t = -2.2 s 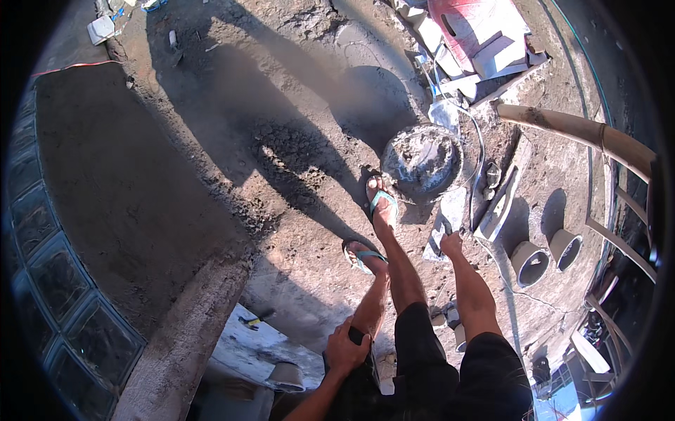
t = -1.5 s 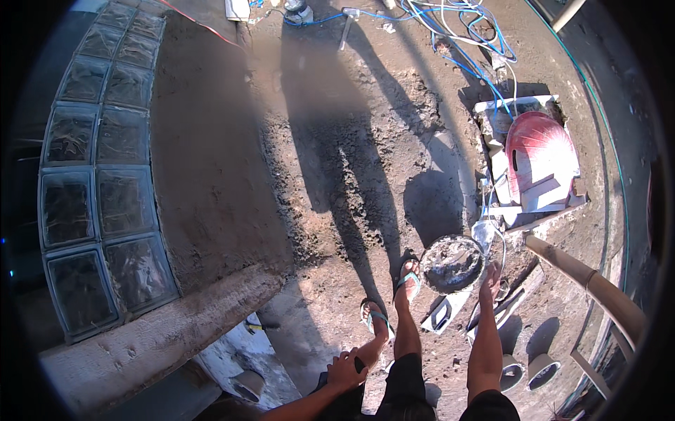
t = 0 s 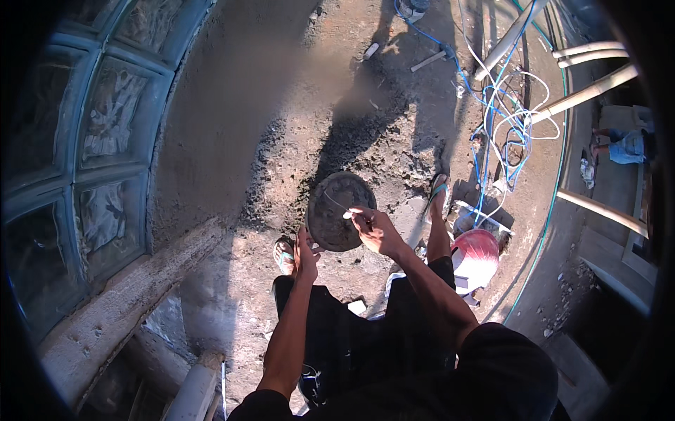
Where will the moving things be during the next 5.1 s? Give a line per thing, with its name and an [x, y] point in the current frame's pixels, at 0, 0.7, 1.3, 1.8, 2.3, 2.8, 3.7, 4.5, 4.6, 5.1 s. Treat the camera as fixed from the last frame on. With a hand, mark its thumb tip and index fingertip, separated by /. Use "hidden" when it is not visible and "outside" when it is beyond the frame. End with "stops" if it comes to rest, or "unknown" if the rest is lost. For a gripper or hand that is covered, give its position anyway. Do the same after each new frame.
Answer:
gray mortar bucket: [342, 212] [367, 159] [370, 164] [366, 162] [441, 99] [466, 158] [522, 210] stops
pointed trowel with white handle: [367, 57] [367, 57] [367, 57] [367, 57] [367, 57] [367, 57] [367, 57] [362, 63] [361, 63] [386, 109]
left hand: [298, 228]/[314, 234] [403, 112]/[395, 127] [343, 163]/[345, 166] [347, 145]/[350, 148] [481, 89]/[453, 64] [450, 115]/[454, 122] [390, 203]/[380, 192] [382, 180]/[383, 169] [384, 182]/[385, 172] [395, 198]/[396, 190]
right hand: [354, 221]/[349, 220] [405, 138]/[409, 131] [406, 132]/[412, 138] [404, 127]/[409, 135] [475, 106]/[471, 108] [516, 148]/[514, 157] [482, 151]/[482, 145] [370, 66]/[364, 63] [377, 67]/[370, 63] [399, 120]/[405, 125]

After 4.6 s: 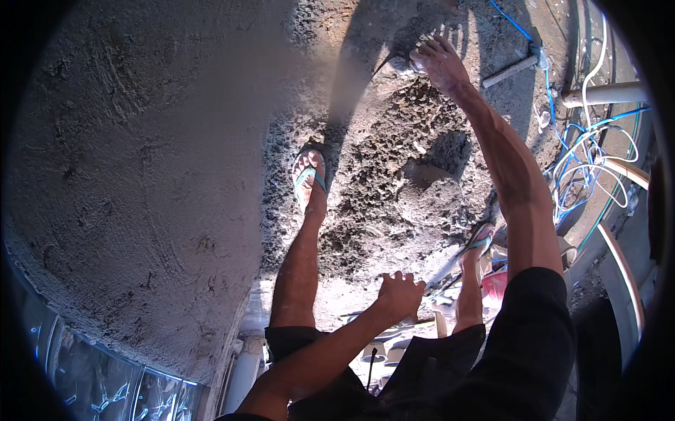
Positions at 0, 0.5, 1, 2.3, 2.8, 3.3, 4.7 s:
pointed trowel with white handle: [405, 65] [440, 182] [462, 154] [468, 224] [372, 180] [469, 107] [449, 257]
left hand: [410, 320]/[417, 288] [419, 326]/[426, 297] [422, 323]/[428, 298] [424, 320]/[425, 297] [413, 318]/[416, 298] [409, 318]/[414, 296] [408, 316]/[407, 297]
right hand: [432, 68]/[419, 58] [456, 192]/[464, 193] [465, 182]/[466, 189] [451, 243]/[460, 231] [381, 189]/[389, 188] [479, 115]/[469, 134] [445, 267]/[453, 266]

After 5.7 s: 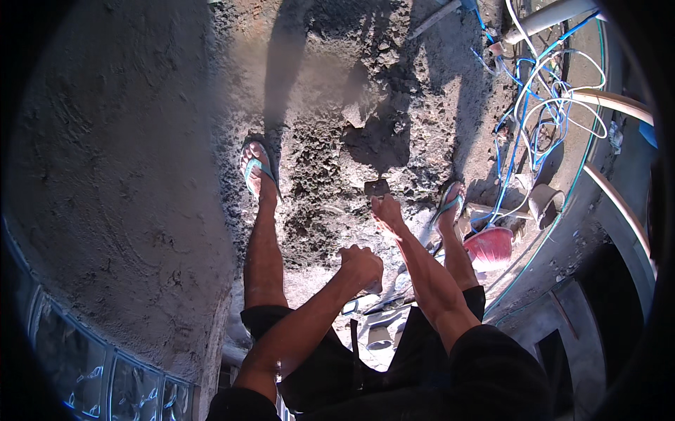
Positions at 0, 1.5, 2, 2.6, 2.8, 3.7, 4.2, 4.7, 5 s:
pointed trowel with white handle: [377, 191] [369, 193] [370, 49] [401, 41] [427, 32] [396, 2] [423, 86] [400, 179] [398, 185]
left hand: [370, 288]/[369, 270] [365, 285]/[364, 264] [364, 280]/[366, 263] [364, 284]/[361, 261] [361, 277]/[360, 256] [362, 275]/[361, 257] [364, 285]/[358, 259] [366, 289]/[358, 264] [362, 299]/[357, 275]
right hand: [376, 211]/[386, 213] [380, 206]/[393, 204] [371, 56]/[377, 77] [415, 46]/[403, 63] [437, 38]/[426, 47] [413, 25]/[421, 30] [436, 123]/[441, 113] [417, 187]/[421, 202] [406, 214]/[415, 207]

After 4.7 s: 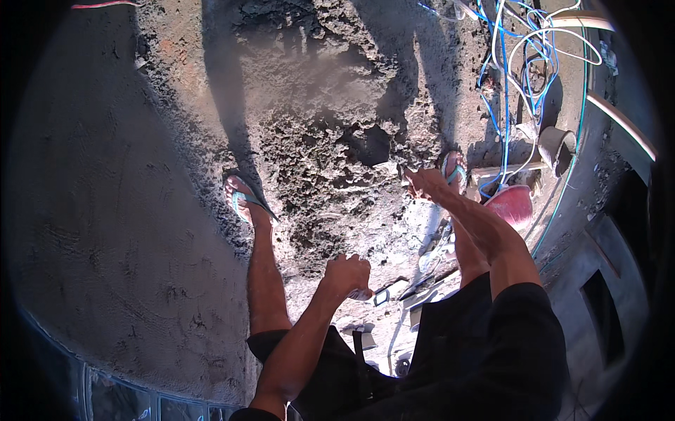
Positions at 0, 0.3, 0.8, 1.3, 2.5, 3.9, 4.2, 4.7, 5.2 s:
pointed trowel with white handle: [386, 168] [387, 175] [370, 173] [319, 127] [350, 192] [513, 167] [551, 215] [355, 320] [314, 249]
left hand: [370, 296]/[358, 270] [370, 304]/[363, 279] [347, 297]/[339, 281] [350, 286]/[346, 276] [348, 301]/[337, 277] [370, 376]/[350, 379] [364, 371]/[352, 372] [346, 353]/[331, 347] [356, 358]/[341, 351]
right hand: [406, 173]/[415, 186] [403, 204]/[411, 193] [372, 179]/[374, 195] [339, 138]/[341, 161] [371, 205]/[380, 202] [526, 183]/[511, 183] [548, 230]/[537, 232] [366, 330]/[376, 316] [329, 259]/[336, 248]

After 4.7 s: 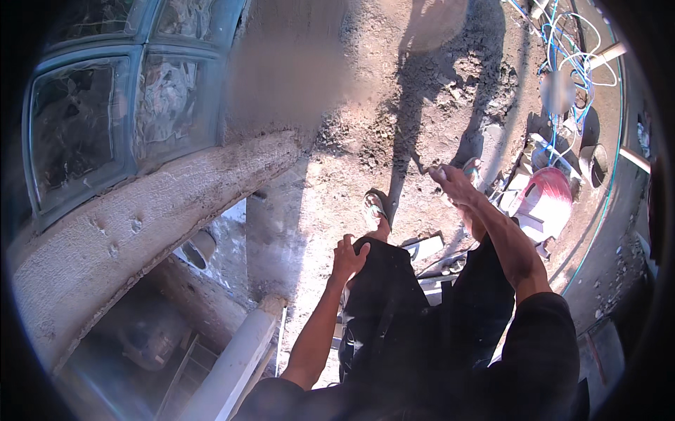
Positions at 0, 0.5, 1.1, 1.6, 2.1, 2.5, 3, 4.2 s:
pointed trowel with white handle: [422, 165] [385, 139] [410, 142] [403, 99] [413, 136] [425, 132] [445, 106] [437, 59]
left hand: [369, 245]/[351, 236] [373, 268]/[361, 247] [404, 258]/[406, 239] [404, 218]/[405, 211] [389, 213]/[390, 209] [384, 214]/[385, 214] [391, 193]/[392, 191] [406, 168]/[404, 167]
right hand: [433, 173]/[440, 181] [394, 153]/[402, 153] [414, 143]/[418, 150] [413, 107]/[420, 110] [428, 143]/[432, 147] [438, 145]/[442, 144] [453, 113]/[455, 123] [425, 50]/[422, 60]

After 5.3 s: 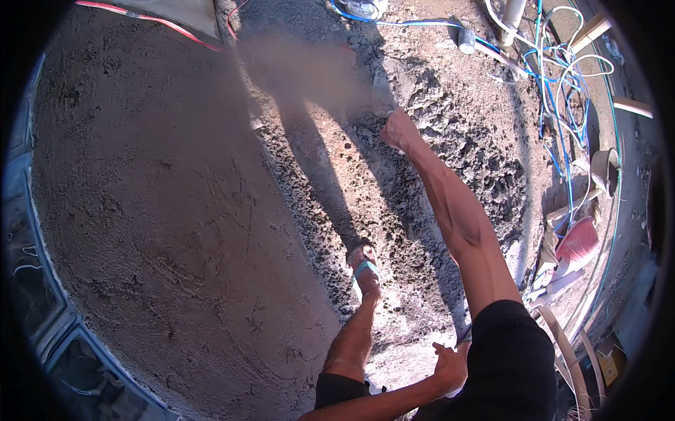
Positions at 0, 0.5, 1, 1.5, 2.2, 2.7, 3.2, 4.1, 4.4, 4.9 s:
pointed trowel with white handle: [384, 97] [397, 76] [439, 130] [385, 81] [381, 85] [353, 55] [429, 62] [424, 135] [484, 200] [431, 136]
left hand: [461, 371]/[461, 348] [455, 361]/[449, 350] [455, 366]/[452, 351] [447, 351]/[445, 332] [454, 350]/[448, 335] [454, 348]/[448, 336] [446, 347]/[443, 336] [447, 366]/[447, 354] [446, 377]/[448, 362] [448, 368]/[448, 354]
right hand: [381, 132]/[396, 131] [391, 99]/[392, 94] [417, 141]/[413, 149] [392, 89]/[396, 94] [374, 102]/[377, 109] [346, 86]/[345, 84] [433, 91]/[439, 85] [430, 165]/[436, 152] [461, 220]/[467, 215] [416, 159]/[424, 152]

